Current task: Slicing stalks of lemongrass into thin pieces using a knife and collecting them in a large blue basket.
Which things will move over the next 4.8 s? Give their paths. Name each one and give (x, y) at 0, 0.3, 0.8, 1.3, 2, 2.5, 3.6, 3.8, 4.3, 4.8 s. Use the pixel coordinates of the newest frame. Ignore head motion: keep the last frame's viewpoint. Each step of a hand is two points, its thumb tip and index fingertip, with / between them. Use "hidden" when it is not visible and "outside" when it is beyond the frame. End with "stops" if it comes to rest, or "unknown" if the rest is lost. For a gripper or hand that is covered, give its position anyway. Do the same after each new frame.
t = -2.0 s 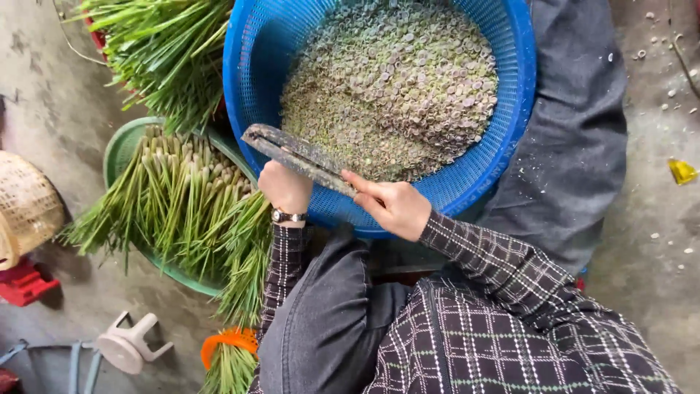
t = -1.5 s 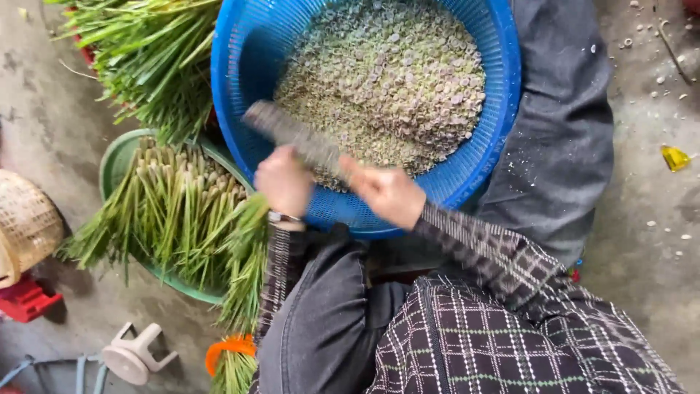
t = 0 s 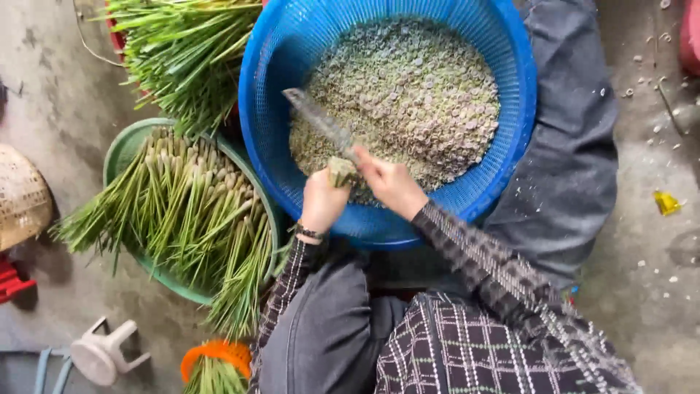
double-bladed knife with orange handle: (331, 130) (322, 135) (308, 142) (330, 117) (315, 146) (307, 133) (315, 136) (327, 98) (438, 91) (419, 102)
bundle of lemongrass stalks: (287, 246) (286, 245) (280, 237) (311, 172) (280, 243) (287, 233) (284, 230) (292, 218) (269, 196) (276, 200)
left hand: (331, 167)/(329, 162) (331, 179)/(333, 171) (325, 174)/(324, 176) (331, 166)/(333, 163) (327, 174)/(325, 172) (327, 165)/(326, 168) (326, 166)/(324, 164) (340, 170)/(343, 160) (313, 169)/(307, 159) (311, 152)/(308, 143)
right hand: (367, 166)/(355, 147) (359, 167)/(345, 147) (347, 176)/(336, 153) (361, 152)/(351, 136) (355, 176)/(344, 153) (349, 169)/(338, 143) (359, 168)/(345, 143) (367, 145)/(359, 127) (433, 135)/(444, 103) (420, 153)/(428, 122)

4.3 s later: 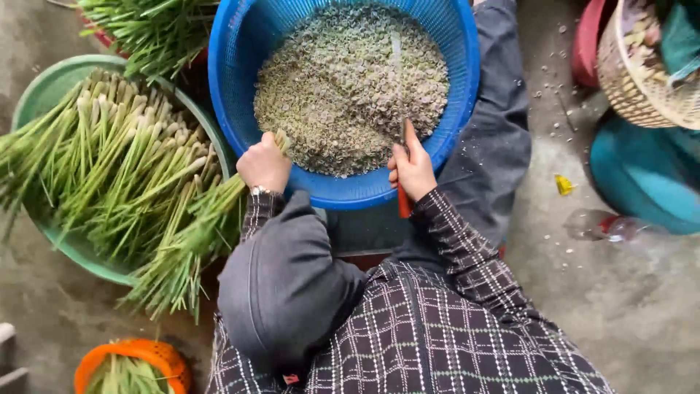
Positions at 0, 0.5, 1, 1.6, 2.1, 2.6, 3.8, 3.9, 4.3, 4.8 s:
double-bladed knife with orange handle: (400, 115) (384, 123) (361, 143) (389, 132) (389, 132) (389, 132) (389, 132) (389, 132) (406, 142) (353, 136)
bundle of lemongrass stalks: (227, 195) (237, 198) (13, 273) (101, 228) (93, 204) (117, 225) (274, 157) (295, 168) (275, 186) (295, 189)
left hand: (278, 173)/(272, 163) (281, 153)/(280, 144) (104, 224)/(99, 212) (154, 173)/(128, 163) (143, 174)/(115, 140) (169, 191)/(153, 167) (344, 111)/(341, 91) (353, 123)/(349, 104) (336, 148)/(330, 134) (340, 157)/(335, 149)
right hand: (396, 149)/(406, 125) (383, 165)/(391, 140) (351, 128)/(340, 115) (303, 132)/(302, 127) (296, 125)/(297, 120) (280, 72)/(276, 80) (353, 102)/(359, 108) (378, 127)/(381, 112) (411, 163)/(426, 163) (378, 180)/(374, 162)

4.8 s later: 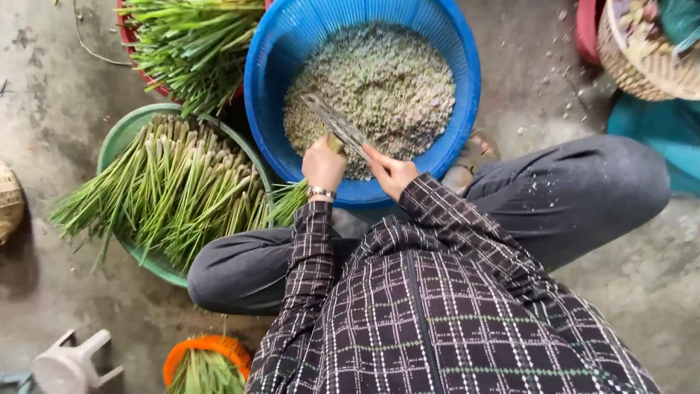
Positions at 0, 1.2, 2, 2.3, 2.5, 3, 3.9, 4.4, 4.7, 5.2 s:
double-bladed knife with orange handle: (343, 130) (339, 109) (317, 130) (313, 123) (314, 128) (319, 117) (324, 91) (352, 71) (322, 105) (325, 113)
bundle of lemongrass stalks: (299, 188) (312, 195) (278, 189) (276, 188) (280, 187) (287, 188) (322, 188) (308, 184) (271, 181) (299, 204)
left hand: (336, 154)/(331, 148) (344, 155)/(344, 153) (314, 145)/(313, 142) (312, 151)/(313, 150) (315, 145)/(315, 142) (315, 144)/(312, 137) (349, 157)/(346, 150) (351, 155)/(343, 137) (301, 133)/(300, 127) (326, 154)/(333, 149)
right hand: (370, 165)/(363, 148) (362, 146)/(354, 138) (348, 155)/(345, 147) (345, 158)/(342, 148) (355, 150)/(349, 143) (352, 148)/(347, 139) (338, 148)/(347, 105) (353, 122)/(361, 93) (355, 144)/(350, 134) (353, 147)/(344, 139)

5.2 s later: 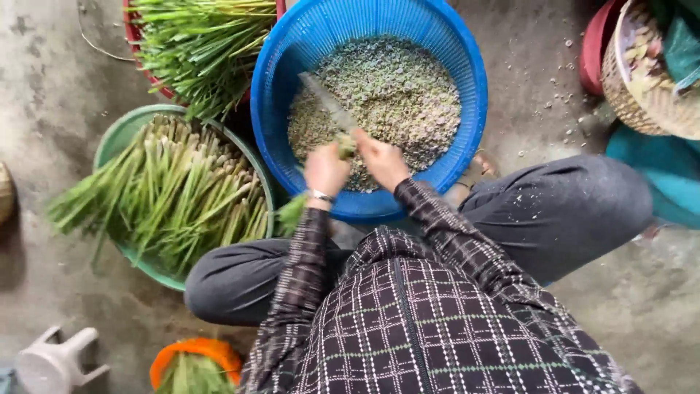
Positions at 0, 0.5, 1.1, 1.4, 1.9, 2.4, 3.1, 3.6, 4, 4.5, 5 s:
double-bladed knife with orange handle: (334, 109) (321, 118) (320, 126) (322, 124) (335, 109) (332, 103) (314, 104) (313, 123) (318, 116) (312, 138) (319, 121)
bundle of lemongrass stalks: (301, 200) (281, 189) (282, 192) (286, 193) (300, 195) (291, 191) (324, 191) (272, 184) (296, 194) (279, 193) (289, 151)
left hand: (332, 152)/(340, 147) (315, 147)/(316, 144) (318, 145)/(313, 144) (319, 153)/(321, 150) (333, 152)/(332, 149) (333, 146)/(331, 143) (359, 186)/(363, 186) (313, 148)/(311, 141) (326, 156)/(327, 153) (310, 146)/(310, 146) (311, 143)/(310, 141)
right hand: (360, 147)/(351, 138) (354, 150)/(344, 142) (352, 160)/(344, 144) (354, 151)/(347, 141) (361, 146)/(355, 140) (357, 145)/(356, 126) (344, 147)/(344, 118) (347, 158)/(340, 142) (347, 151)/(341, 139) (344, 164)/(338, 154) (353, 156)/(350, 148)

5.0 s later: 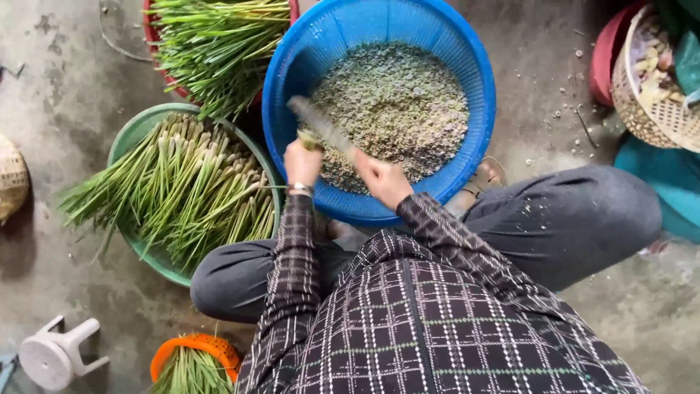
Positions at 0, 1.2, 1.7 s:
double-bladed knife with orange handle: (328, 131) (316, 149) (323, 132)
bundle of lemongrass stalks: (297, 159) (263, 192) (270, 194)
left hand: (320, 152)/(319, 150) (303, 157)/(302, 152) (320, 159)/(313, 158)

